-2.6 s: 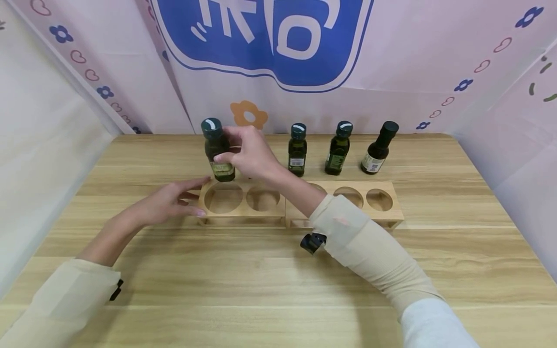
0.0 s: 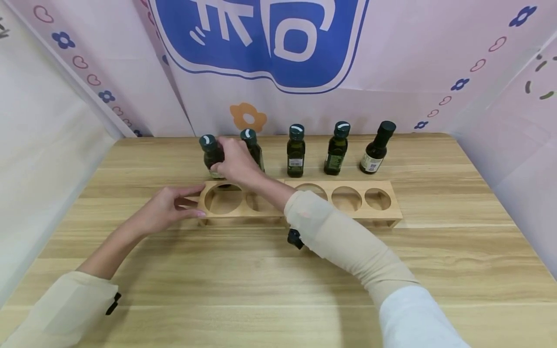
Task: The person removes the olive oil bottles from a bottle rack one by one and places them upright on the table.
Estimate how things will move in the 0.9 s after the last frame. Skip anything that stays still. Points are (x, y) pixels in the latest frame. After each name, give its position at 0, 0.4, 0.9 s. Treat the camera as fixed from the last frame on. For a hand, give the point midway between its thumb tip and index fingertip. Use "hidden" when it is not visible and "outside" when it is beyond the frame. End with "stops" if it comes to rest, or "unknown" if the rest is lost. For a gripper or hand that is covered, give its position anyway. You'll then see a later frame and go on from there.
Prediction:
right hand: (203, 156) (207, 154) (222, 162)

